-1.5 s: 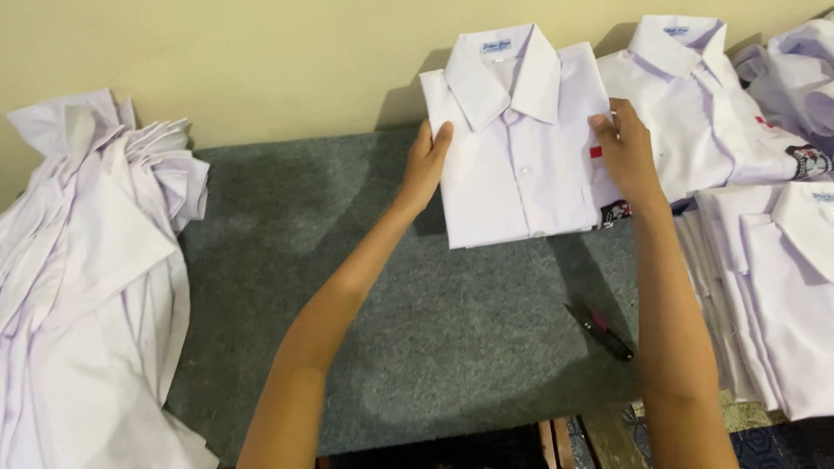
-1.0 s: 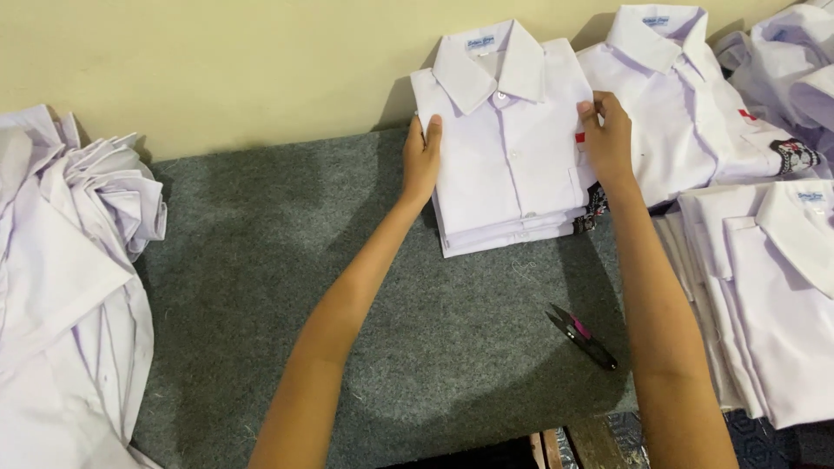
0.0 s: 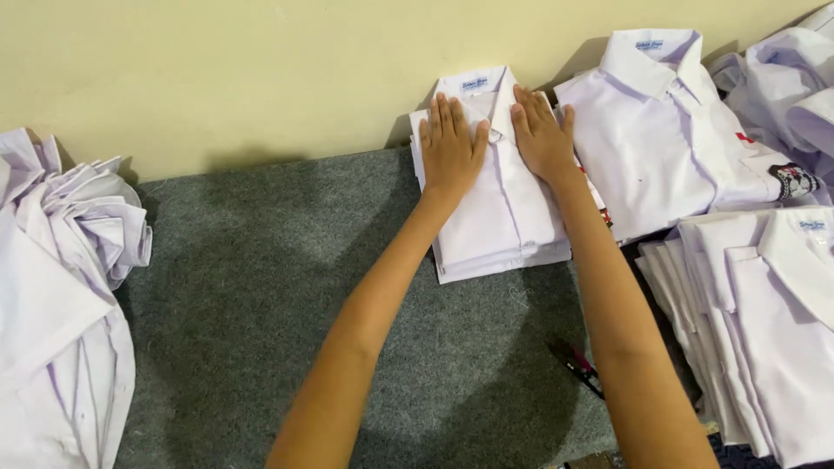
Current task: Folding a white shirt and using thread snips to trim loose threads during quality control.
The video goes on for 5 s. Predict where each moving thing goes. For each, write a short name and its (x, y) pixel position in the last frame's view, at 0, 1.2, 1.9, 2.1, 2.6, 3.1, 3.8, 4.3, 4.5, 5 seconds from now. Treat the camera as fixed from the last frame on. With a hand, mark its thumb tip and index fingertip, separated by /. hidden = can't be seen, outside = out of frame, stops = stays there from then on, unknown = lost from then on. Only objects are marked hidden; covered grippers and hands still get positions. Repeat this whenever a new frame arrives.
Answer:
unbuttoned white shirt: (39, 313) (39, 313) (39, 313) (39, 313) (39, 313) (57, 415) (41, 456) (206, 401) (297, 353) (430, 320)
left hand: (485, 124)/(452, 98) (362, 365)/(353, 324) (342, 401)/(334, 354) (229, 404)/(206, 361) outside outside outside outside outside outside/(340, 437)
right hand: (516, 106)/(517, 88) (378, 370)/(370, 330) (358, 397)/(355, 352) (329, 394)/(322, 351) outside/(111, 443) outside outside (123, 386)/(139, 343) (233, 339)/(248, 300) (359, 349)/(368, 303)

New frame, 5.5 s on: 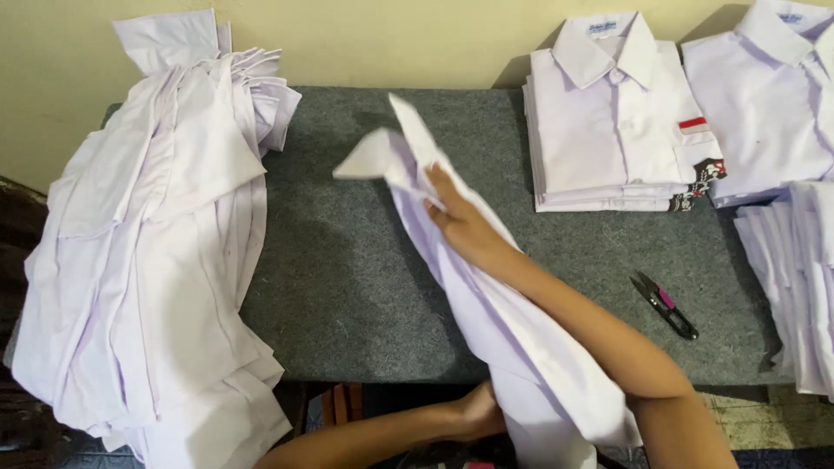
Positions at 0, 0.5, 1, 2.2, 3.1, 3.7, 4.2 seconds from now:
unbuttoned white shirt: (495, 300) (461, 289) (455, 292) (464, 248) (458, 265) (472, 301) (472, 330)
left hand: (538, 393)/(566, 403) (490, 412)/(492, 416) (382, 284)/(393, 303) (340, 198)/(320, 194) (419, 342)/(396, 301) (306, 324)/(341, 310) (286, 389)/(321, 369)
right hand: (423, 204)/(425, 168) (400, 232)/(403, 214) (408, 243)/(408, 226) (593, 201)/(577, 197) (513, 341)/(526, 288) (629, 328)/(638, 279) (720, 398)/(686, 352)

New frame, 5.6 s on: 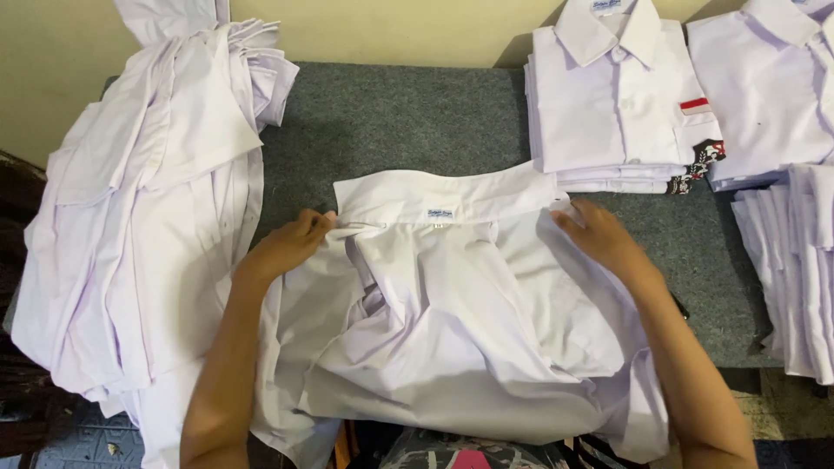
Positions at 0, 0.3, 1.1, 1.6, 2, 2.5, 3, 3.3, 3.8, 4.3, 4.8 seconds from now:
unbuttoned white shirt: (456, 306) (456, 312) (454, 257) (455, 267) (456, 263) (452, 275) (459, 265) (463, 257) (459, 259) (460, 267) (445, 265)
black and pink thread snips: (680, 307) (680, 307) (680, 307) (680, 307) (680, 307) (680, 307) (680, 307) (670, 273) (673, 236) (585, 147) (564, 133)
left hand: (336, 220)/(322, 226) (343, 230)/(331, 228) (333, 145)/(315, 133) (350, 163)/(342, 140) (435, 304)/(420, 267) (409, 290)/(396, 302) (550, 298)/(571, 274) (593, 311)/(632, 309) (569, 290)/(589, 285) (479, 165)/(489, 160) (339, 150)/(329, 171)
right hand: (553, 216)/(571, 207) (571, 213)/(570, 207) (575, 147)/(581, 145) (568, 178)/(589, 157) (471, 338)/(484, 292) (469, 328)/(478, 326) (588, 293)/(586, 290) (645, 289)/(675, 276) (648, 251)/(662, 245) (550, 163)/(567, 149) (539, 150)/(560, 142)

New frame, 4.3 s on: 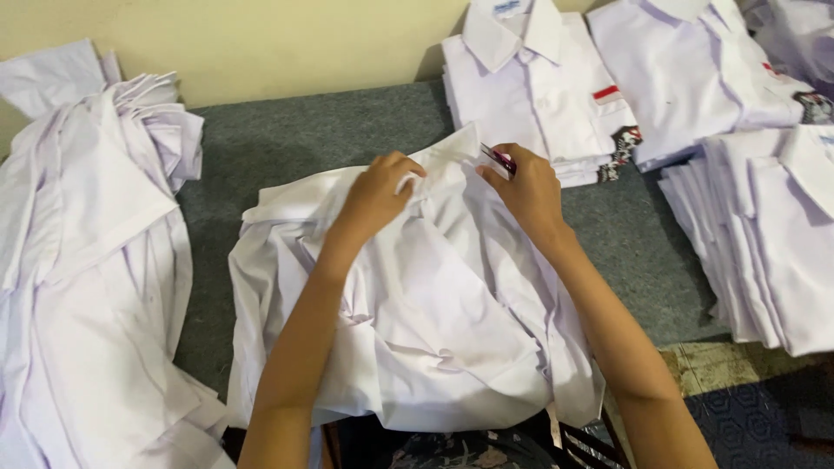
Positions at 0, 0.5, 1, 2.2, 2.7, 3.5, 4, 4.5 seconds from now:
unbuttoned white shirt: (410, 293) (398, 292) (391, 268) (385, 275) (383, 275) (383, 273) stops
black and pink thread snips: (502, 160) (491, 147) (500, 132) (456, 169) (450, 185) (455, 191) (443, 171) (423, 179)
left hand: (411, 186)/(421, 179) (262, 195)/(260, 216) (234, 154)/(222, 161) (395, 162)/(389, 172) (383, 177)/(377, 152) (401, 216)/(393, 174) (397, 193)/(392, 191) (387, 184)/(381, 181)
right hand: (481, 173)/(495, 156) (470, 160)/(488, 148) (478, 135)/(498, 134) (429, 171)/(430, 189) (423, 192)/(422, 189) (430, 204)/(425, 206) (430, 206)/(437, 155) (430, 189)/(432, 167)

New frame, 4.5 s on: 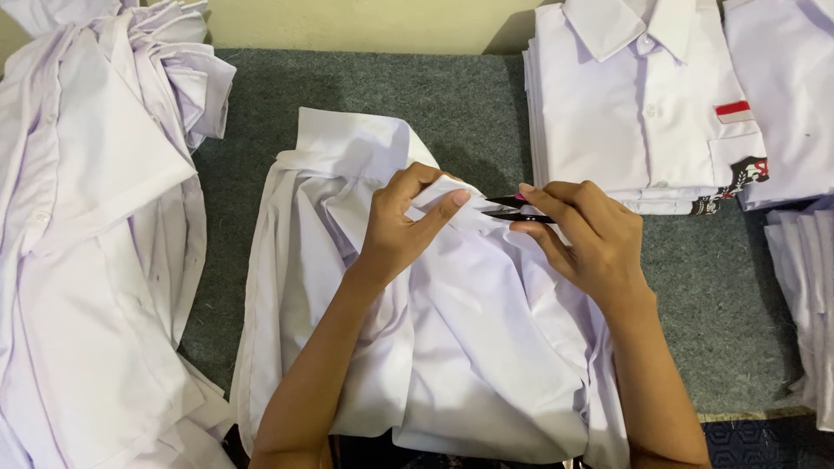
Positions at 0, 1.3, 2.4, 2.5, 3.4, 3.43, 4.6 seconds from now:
black and pink thread snips: (519, 208) (510, 207) (550, 201) (561, 186) (554, 165) (551, 167) (526, 182)
left hand: (459, 195)/(449, 189) (460, 189)/(443, 171) (473, 204)/(461, 185) (474, 201)/(462, 181) (439, 172)/(428, 161) stops
right hand: (515, 213)/(524, 187) (499, 208)/(505, 200) (507, 191)/(514, 203) (527, 177)/(543, 191) (544, 168)/(532, 172) (548, 167)/(527, 176) (536, 183)/(517, 166)

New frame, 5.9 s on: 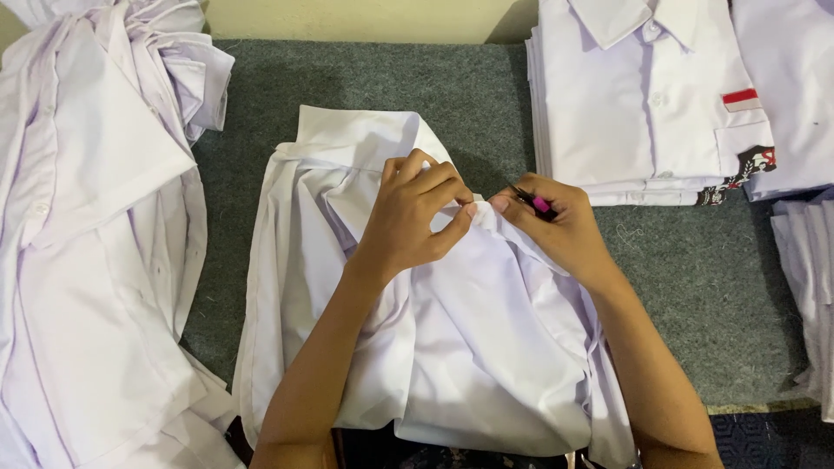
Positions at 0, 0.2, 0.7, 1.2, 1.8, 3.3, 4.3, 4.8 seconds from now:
black and pink thread snips: (536, 203) (534, 201) (516, 215) (529, 195) (535, 199) (537, 198) (526, 201) (523, 201)
left hand: (472, 206)/(469, 209) (472, 204)/(469, 210) (482, 198)/(487, 194) (491, 217)/(487, 193) (486, 219)/(485, 191) (486, 190)/(481, 189) stops
right hand: (497, 204)/(496, 208) (496, 203)/(497, 204) (499, 206)/(505, 198) (505, 196)/(506, 184) (503, 212)/(513, 200) (516, 202)/(520, 185) (500, 201)/(507, 197) (502, 202)/(507, 196)

